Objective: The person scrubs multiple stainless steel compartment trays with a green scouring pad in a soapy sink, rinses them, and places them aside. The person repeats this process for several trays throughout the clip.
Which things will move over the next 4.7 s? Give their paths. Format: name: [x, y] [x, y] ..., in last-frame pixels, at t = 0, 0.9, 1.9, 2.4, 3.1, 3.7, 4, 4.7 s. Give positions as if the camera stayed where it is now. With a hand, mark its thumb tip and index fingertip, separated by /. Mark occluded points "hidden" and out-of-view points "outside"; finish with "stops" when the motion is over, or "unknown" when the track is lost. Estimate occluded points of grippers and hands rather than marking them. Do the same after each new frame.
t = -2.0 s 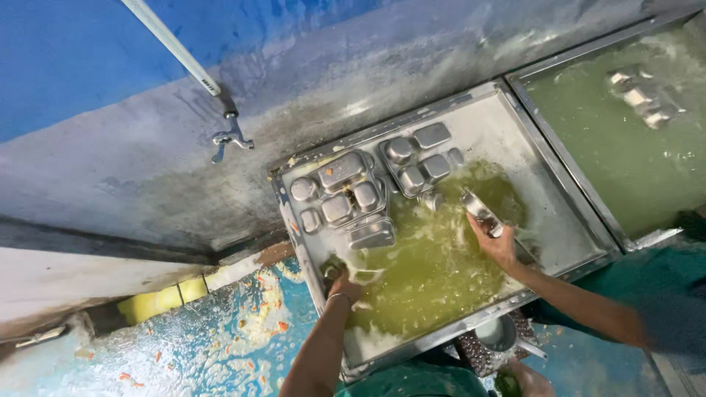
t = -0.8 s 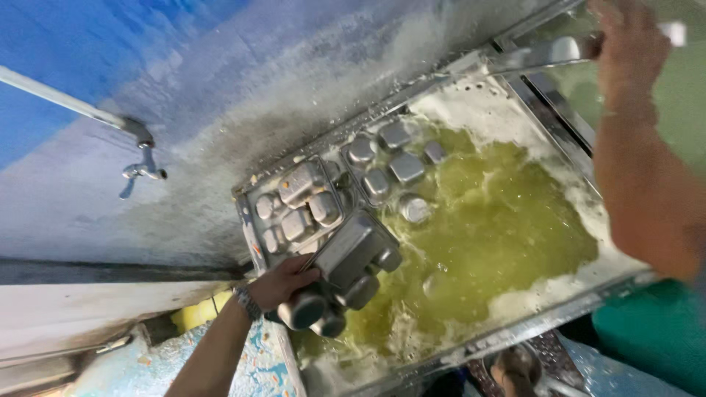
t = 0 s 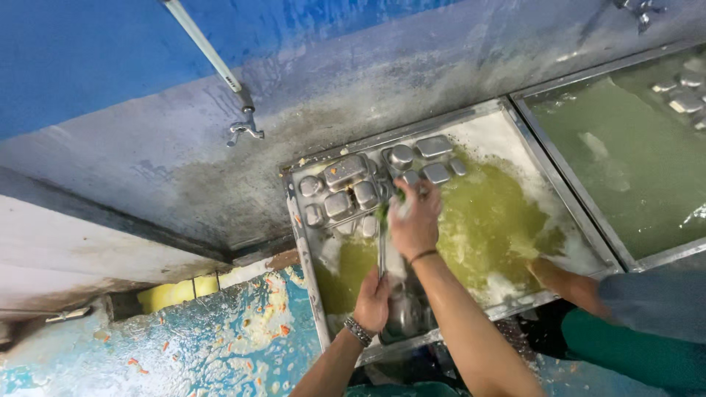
green scouring pad: [390, 205] [410, 244] [427, 239] [435, 237] [409, 254] [386, 269] [420, 266] [399, 222]
steel compartment tray: [395, 259] [386, 276] [406, 273] [398, 269] [406, 268] [360, 242] [361, 249] [384, 294]
left hand: [383, 275]/[386, 266] [372, 289]/[377, 281] [385, 315]/[378, 316] [382, 303]/[382, 304] [385, 309]/[379, 312] [352, 273]/[355, 269] [333, 262]/[335, 255] [344, 288]/[353, 281]
right hand: [392, 220]/[396, 205] [422, 206]/[426, 193] [427, 230]/[410, 232] [427, 235]/[432, 230] [431, 223]/[410, 224] [387, 274]/[392, 258] [428, 248]/[432, 238] [408, 249]/[409, 238]

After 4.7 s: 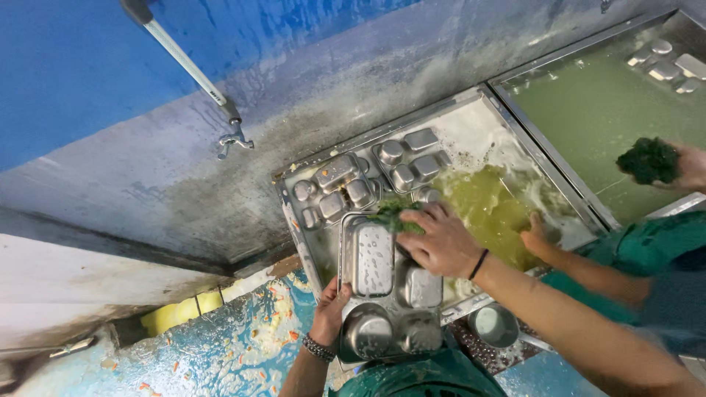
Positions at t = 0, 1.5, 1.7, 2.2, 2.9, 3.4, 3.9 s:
green scouring pad: [395, 215] [468, 280] [472, 274] [400, 227] [417, 248] [425, 269] [456, 240]
steel compartment tray: [388, 287] [373, 241] [373, 246] [381, 251] [384, 259] [380, 242] [397, 267]
left hand: [349, 286]/[356, 278] [328, 261]/[335, 254] [331, 266]/[339, 258] [365, 276]/[369, 271] [371, 274]/[374, 274] [345, 252]/[352, 248] [343, 268]/[353, 265]
right hand: [407, 241]/[407, 230] [479, 253]/[463, 261] [473, 280]/[469, 267] [399, 225]/[406, 206] [406, 245]/[407, 233] [435, 270]/[435, 256] [458, 242]/[453, 225]

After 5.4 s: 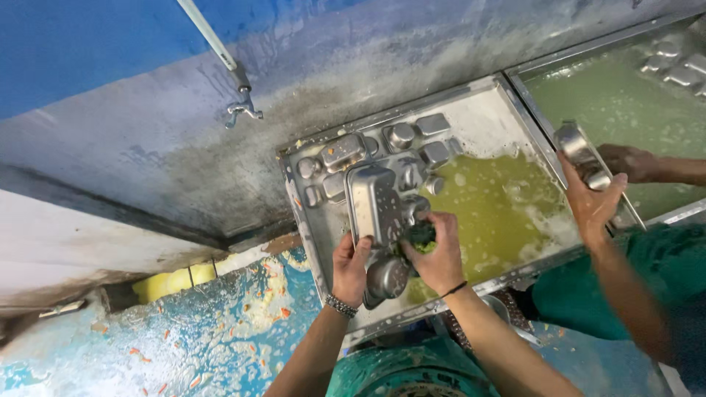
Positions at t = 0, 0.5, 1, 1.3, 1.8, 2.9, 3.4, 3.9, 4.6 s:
green scouring pad: [419, 236] [411, 252] [454, 268] [468, 236] [458, 235] [397, 268] [449, 165] [457, 272] [386, 267]
steel compartment tray: [381, 234] [379, 233] [397, 247] [401, 255] [408, 262] [387, 214] [421, 245] [400, 261] [396, 259]
left hand: [367, 243]/[372, 239] [361, 246]/[366, 241] [357, 244]/[364, 239] [355, 254]/[365, 250] [367, 264]/[374, 260] [362, 223]/[368, 221] [392, 246]/[397, 245] [355, 254]/[345, 236] [375, 247]/[375, 234]
right hand: [408, 241]/[424, 214] [405, 259]/[424, 221] [456, 277]/[437, 245] [460, 246]/[462, 220] [457, 253]/[459, 207] [412, 281]/[408, 274] [450, 165]/[453, 157] [453, 237]/[429, 242] [396, 276]/[397, 269]

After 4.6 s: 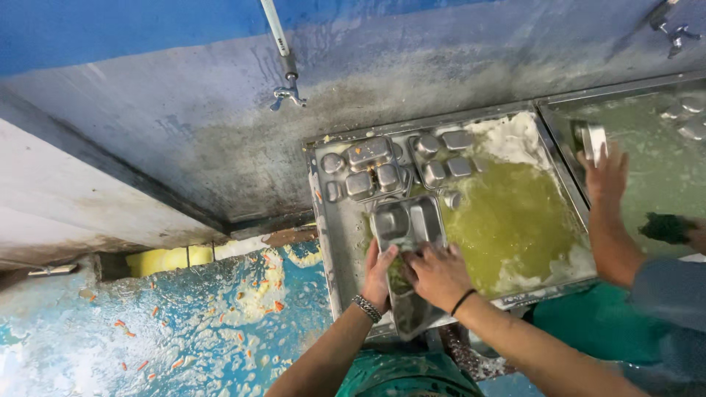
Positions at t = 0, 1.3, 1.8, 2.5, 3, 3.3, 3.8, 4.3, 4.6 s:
green scouring pad: [402, 270] [439, 232] [423, 258] [425, 259] [410, 264] [387, 282] [406, 235] [394, 281] [416, 304]
steel compartment tray: [411, 265] [414, 279] [404, 264] [394, 239] [386, 236] [408, 264] [412, 283] [394, 270] [383, 291]
left hand: [393, 249]/[392, 237] [391, 271]/[392, 244] [381, 259]/[379, 233] [380, 250]/[364, 219] [378, 247]/[357, 226] [389, 252]/[383, 231] [401, 275]/[380, 244] [374, 261]/[375, 247] [354, 282]/[350, 265]
right hand: [410, 281]/[411, 274] [433, 253]/[432, 231] [432, 258]/[437, 240] [430, 253]/[429, 260] [413, 259]/[404, 265] [395, 287]/[394, 275] [411, 244]/[410, 248] [411, 278]/[406, 281] [422, 307]/[419, 302]

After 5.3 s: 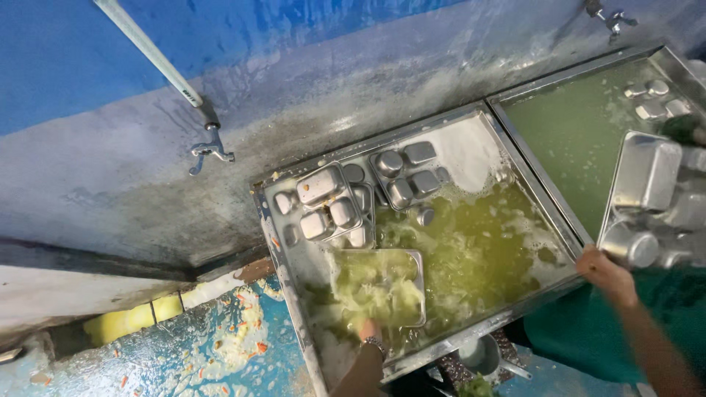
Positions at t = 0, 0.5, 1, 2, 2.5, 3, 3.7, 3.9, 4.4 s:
green scouring pad: [477, 388] [464, 365] [484, 348] [473, 327] [381, 272] [376, 292] [486, 385] outside outside
steel compartment tray: [377, 289] [335, 280] [310, 229] [338, 226] [366, 244] [362, 250] [362, 315] [374, 284] [342, 313]
left hand: [371, 297]/[372, 297] [346, 274]/[326, 266] [279, 229]/[277, 231] [295, 271]/[293, 242] [339, 286]/[339, 261] [340, 295]/[344, 272] [356, 312]/[354, 311] [376, 296]/[374, 314] [355, 302]/[342, 298]
right hand: [589, 227]/[595, 239] [585, 214]/[540, 198] [587, 217]/[530, 203] [486, 324]/[483, 301] [364, 279]/[380, 261] [377, 287]/[380, 266] [543, 281]/[508, 264] [642, 203]/[570, 182] [654, 213]/[574, 186]

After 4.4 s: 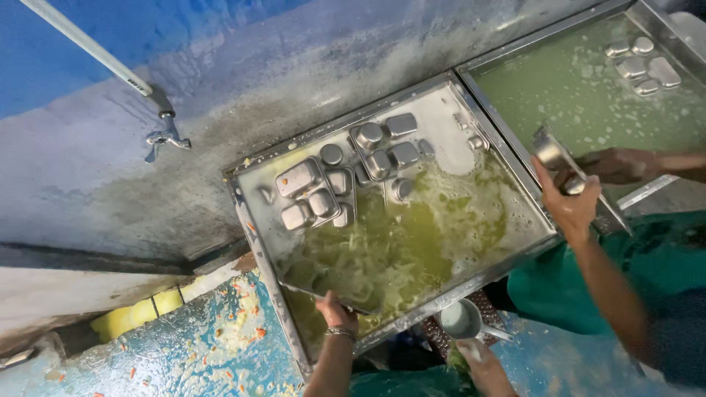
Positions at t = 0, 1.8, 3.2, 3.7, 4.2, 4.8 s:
green scouring pad: [457, 360] [445, 360] [437, 320] [440, 339] [445, 355] [457, 359]
steel compartment tray: [329, 292] [586, 85] stops
steel compartment tray: [298, 195] [319, 199] [285, 211] [268, 203] [360, 167] [360, 167]
steel compartment tray: hidden [353, 220] [313, 216] [306, 232] [303, 245] [350, 262]
left hand: [331, 278]/[322, 276] [331, 245]/[301, 215] [286, 202]/[278, 198] [276, 203]/[271, 193] [338, 214]/[302, 200] [365, 301]/[369, 285]
right hand: [605, 164]/[532, 146] [446, 290]/[443, 274] [442, 298]/[435, 294] [445, 318]/[439, 315] [445, 331]/[440, 322] [452, 332]/[446, 324]

